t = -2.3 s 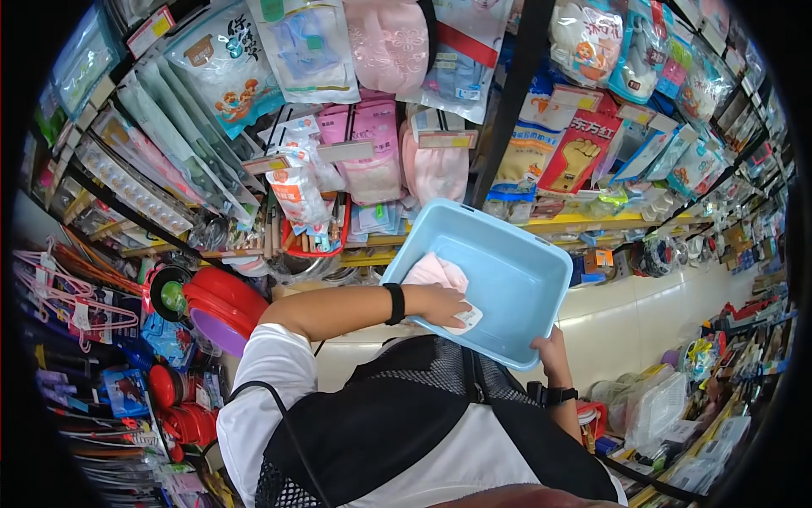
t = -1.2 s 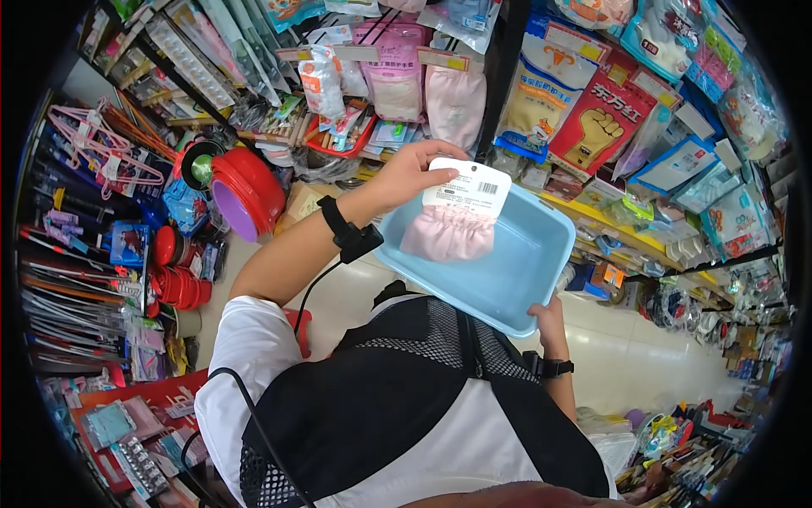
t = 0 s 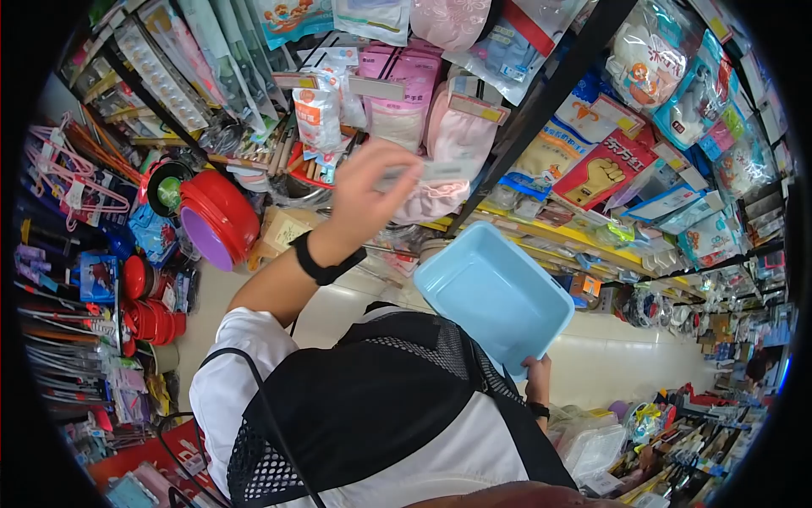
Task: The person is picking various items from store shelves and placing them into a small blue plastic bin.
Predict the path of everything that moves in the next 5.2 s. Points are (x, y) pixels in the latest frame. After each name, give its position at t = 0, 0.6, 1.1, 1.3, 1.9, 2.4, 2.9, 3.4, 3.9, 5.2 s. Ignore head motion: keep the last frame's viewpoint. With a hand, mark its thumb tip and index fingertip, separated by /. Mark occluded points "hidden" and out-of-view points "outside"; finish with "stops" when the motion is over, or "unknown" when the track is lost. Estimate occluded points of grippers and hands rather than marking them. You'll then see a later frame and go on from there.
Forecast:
light blue plastic bin: (492, 296) (489, 301) (495, 294) (497, 296) (490, 292) (497, 297) (556, 328) (601, 352) (641, 317) (672, 304)
pink satin shower cap with white card: (431, 193) (465, 145) (458, 140) (454, 138) (455, 127) (461, 144) stops
left hand: (417, 169)/(413, 163) (460, 103)/(464, 97) (453, 97)/(468, 84) (453, 95)/(467, 83) (464, 74)/(470, 65) (465, 83)/(468, 64) (501, 244)/(491, 235) (574, 321)/(583, 300) (619, 285)/(628, 269) (709, 222)/(717, 203)
right hand: (525, 361)/(527, 349) (492, 375)/(498, 365) (497, 369)/(503, 360) (497, 369)/(502, 362) (488, 364)/(494, 357) (497, 370)/(503, 361) (555, 395)/(560, 385) (594, 415)/(599, 402) (632, 379)/(636, 370) (684, 350)/(682, 338)

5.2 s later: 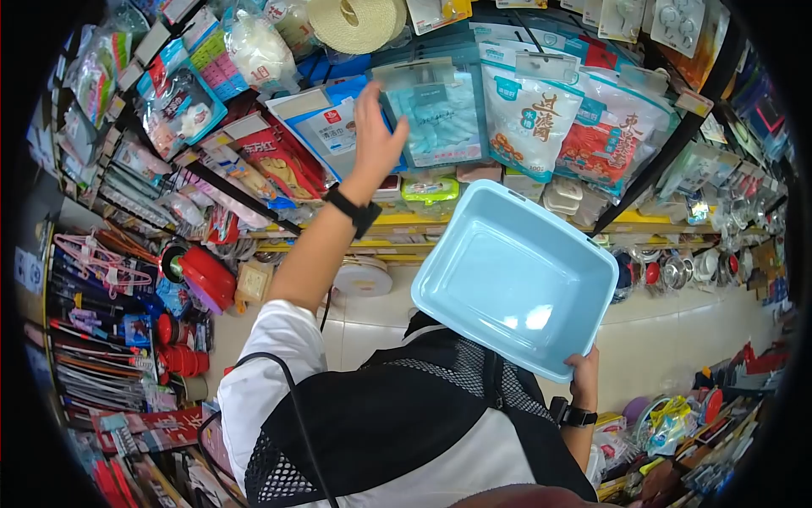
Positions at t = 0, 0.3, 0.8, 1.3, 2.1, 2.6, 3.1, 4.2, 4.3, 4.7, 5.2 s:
light blue plastic bin: (514, 279) (521, 280) (534, 283) (532, 285) (529, 281) (506, 295) (468, 291) (414, 311) (413, 313) (416, 307) (447, 295)
teal package with pale blue contents: (435, 117) (437, 118) (436, 114) (432, 124) (406, 167) (473, 296) (459, 298) (443, 320) (440, 322) (440, 317) (463, 303)
left hand: (406, 120)/(383, 85) (408, 85)/(371, 56) (407, 80)/(378, 64) (397, 85)/(386, 83) (368, 177)/(358, 157) (424, 274)/(429, 266) (383, 308)/(375, 281) (302, 182)/(287, 159) (305, 151)/(288, 130) (326, 112)/(324, 108) (366, 220)/(365, 199)
right hand: (569, 362)/(570, 337) (576, 363)/(577, 340) (583, 366)/(584, 344) (581, 369)/(583, 345) (577, 362)/(577, 342) (571, 356)/(567, 334) (540, 350)/(535, 325) (428, 398)/(441, 380) (422, 400)/(436, 383) (420, 396)/(434, 382) (457, 387)/(469, 371)

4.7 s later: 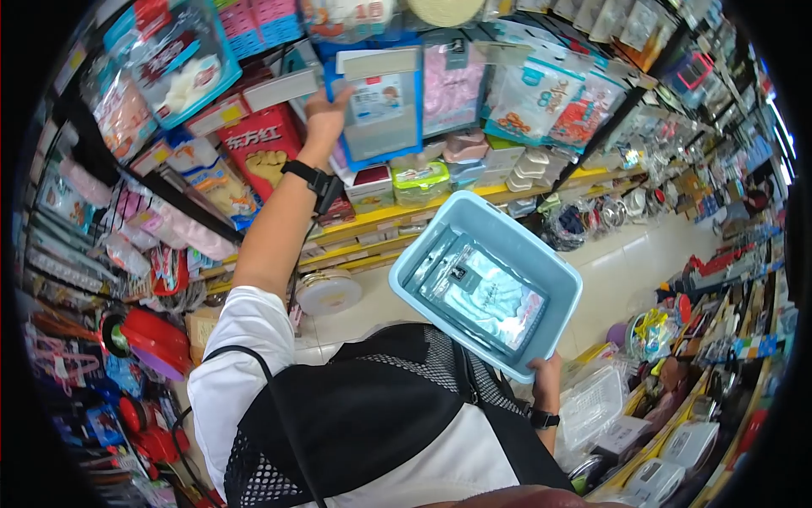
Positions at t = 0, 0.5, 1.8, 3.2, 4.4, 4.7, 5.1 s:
light blue plastic bin: (486, 284) (507, 264) (519, 263) (465, 274) (551, 232) (551, 235) (534, 251)
teal package with pale blue contents: (485, 295) (507, 270) (526, 267) (408, 261) (527, 220) (519, 237) (496, 271)
white and turquoise bags of filter nets: (533, 95) (533, 95) (539, 105) (464, 280) (555, 243) (523, 267) (504, 276)
left hand: (351, 90)/(342, 88) (423, 206)/(410, 186) (498, 378)/(486, 356) (381, 330)/(389, 313) (536, 317)/(527, 300) (542, 323)/(532, 309) (542, 352)/(528, 341)
right hand: (533, 362)/(533, 344) (554, 338)/(554, 321) (583, 68)/(575, 66) (553, 258)/(562, 239) (625, 231)/(617, 219) (601, 214)/(586, 195) (513, 46)/(518, 21)

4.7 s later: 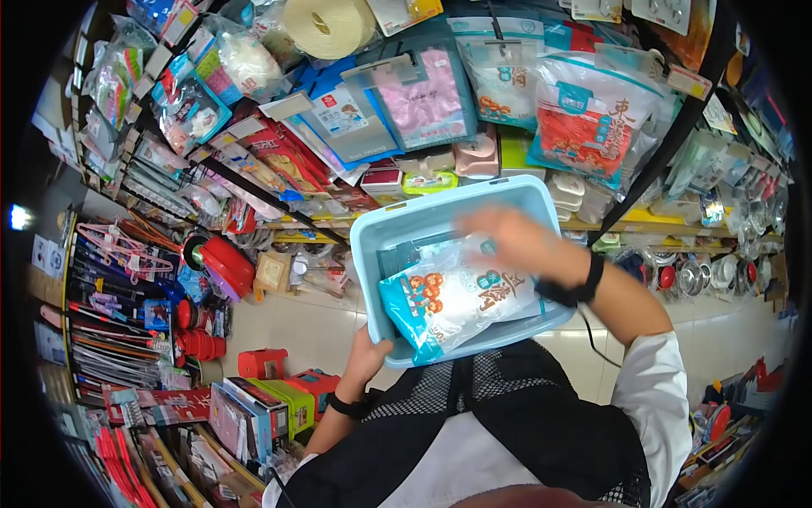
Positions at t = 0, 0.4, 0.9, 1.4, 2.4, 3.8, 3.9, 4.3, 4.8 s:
light blue plastic bin: (459, 269) (431, 277) (417, 280) (378, 277) (341, 281) (329, 303) (343, 312) (386, 336) (384, 346)
teal package with pale blue contents: (409, 257) (369, 277) (359, 287) (335, 265) hidden hidden hidden hidden hidden
white and turquoise bags of filter nets: (459, 295) (435, 294) (422, 298) (377, 290) hidden (335, 349) (349, 358) (385, 387) (389, 398)
teal package with pink contents: (419, 95) (419, 95) (414, 119) (389, 151) (380, 287) (373, 284) (383, 290) (416, 305) (407, 319)
left hand: (388, 343)/(392, 326) (376, 367)/(375, 351) (365, 367)/(365, 353) (318, 330)/(323, 320) (292, 306)/(301, 293) (270, 325)/(283, 298) (277, 337)/(289, 303) (313, 361)/(324, 332) (313, 380)/(321, 354)
right hand: (469, 263)/(456, 233) (430, 57)/(424, 29) (421, 68)/(418, 47) (382, 157)/(386, 140) (382, 290)/(393, 286) (429, 353)/(437, 321) (451, 363)/(458, 330) (531, 336)/(548, 309) (441, 334)/(449, 308)

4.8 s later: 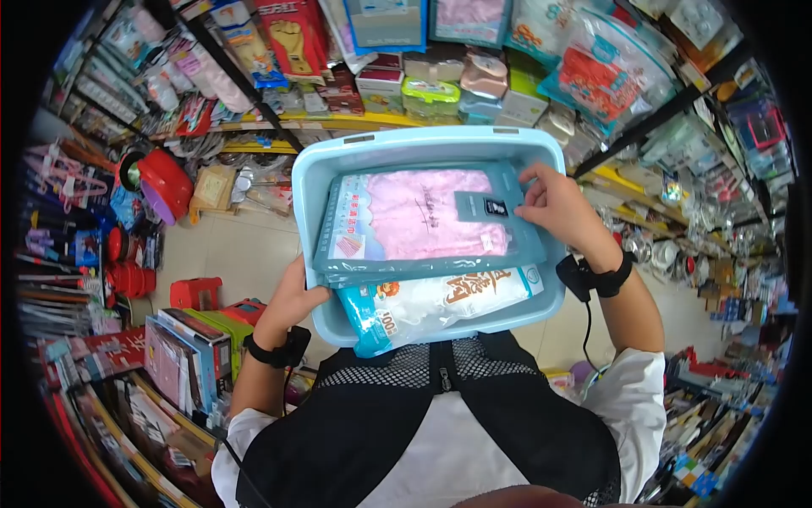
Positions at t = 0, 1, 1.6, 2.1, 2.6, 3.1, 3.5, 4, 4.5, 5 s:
light blue plastic bin: (431, 235) (331, 180) (291, 153) (300, 135) (324, 117) (332, 119) (338, 125) (353, 130) stops
white and turquoise bags of filter nets: (438, 305) (348, 244) (309, 200) (325, 173) (352, 153) (366, 154) (373, 160) (388, 164) stops
teal package with pink contents: (425, 216) (476, 143) (485, 98) (467, 5) (463, 7) (469, 10) (469, 9) (470, 8) (475, 14) outside
teal package with pink contents: hidden (326, 164) (285, 144) (290, 132) (314, 115) (325, 114) (328, 122) (341, 126) stops
left hand: (326, 291)/(333, 253) (253, 254)/(259, 216) (218, 230)/(225, 206) (231, 220)/(233, 199) (256, 195)/(256, 178) (271, 206)/(266, 185) (284, 217)/(277, 196) (303, 221)/(292, 199) (316, 230)/(305, 213) (315, 228)/(301, 210)
right hand: (520, 213)/(525, 185) (612, 45)/(604, 27) (521, 19)/(520, 11) outside outside outside outside outside outside outside

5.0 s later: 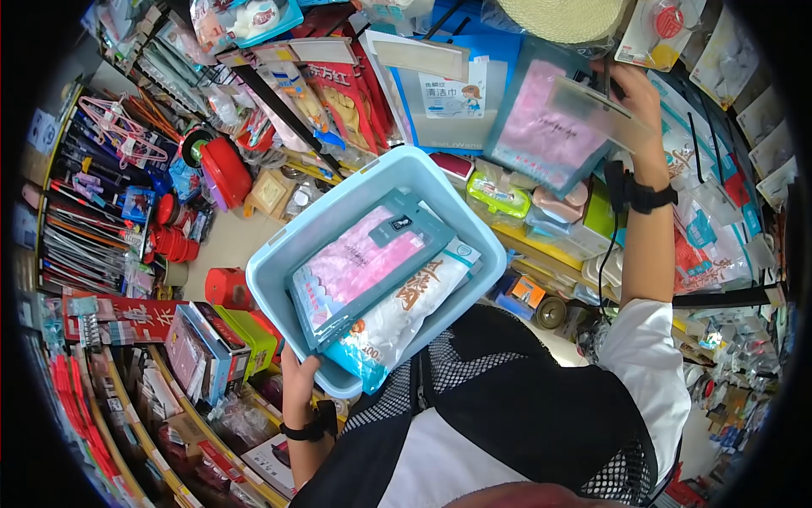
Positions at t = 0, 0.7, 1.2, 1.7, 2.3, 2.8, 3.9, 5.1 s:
light blue plastic bin: (376, 269) (325, 270) (294, 273) (314, 268) (356, 255) (383, 242) (388, 254) (341, 288)
white and turquoise bags of filter nets: (402, 311) (344, 323) (300, 320) (306, 322) (350, 306) (386, 292) (417, 308) (343, 351)
teal package with pink contents: (365, 264) (313, 259) (296, 258) (304, 264) (554, 283) (538, 119) (564, 113) (526, 117)
teal package with pink contents: hidden hidden hidden hidden (351, 249) (374, 234) (384, 250) (331, 286)
left hand: (315, 358)/(310, 332) (260, 326)/(264, 298) (236, 304)/(245, 280) (246, 289)/(257, 268) (269, 280)/(283, 258) (288, 293)/(296, 271) (318, 339)/(315, 314) (265, 332)/(271, 312)
right hand: (602, 80)/(600, 65) (419, 232)/(424, 214) (351, 258)/(368, 225) (377, 267)/(386, 262) (653, 359)/(667, 349) (591, 114)/(594, 103) (606, 61)/(607, 57) (391, 279)/(404, 257)

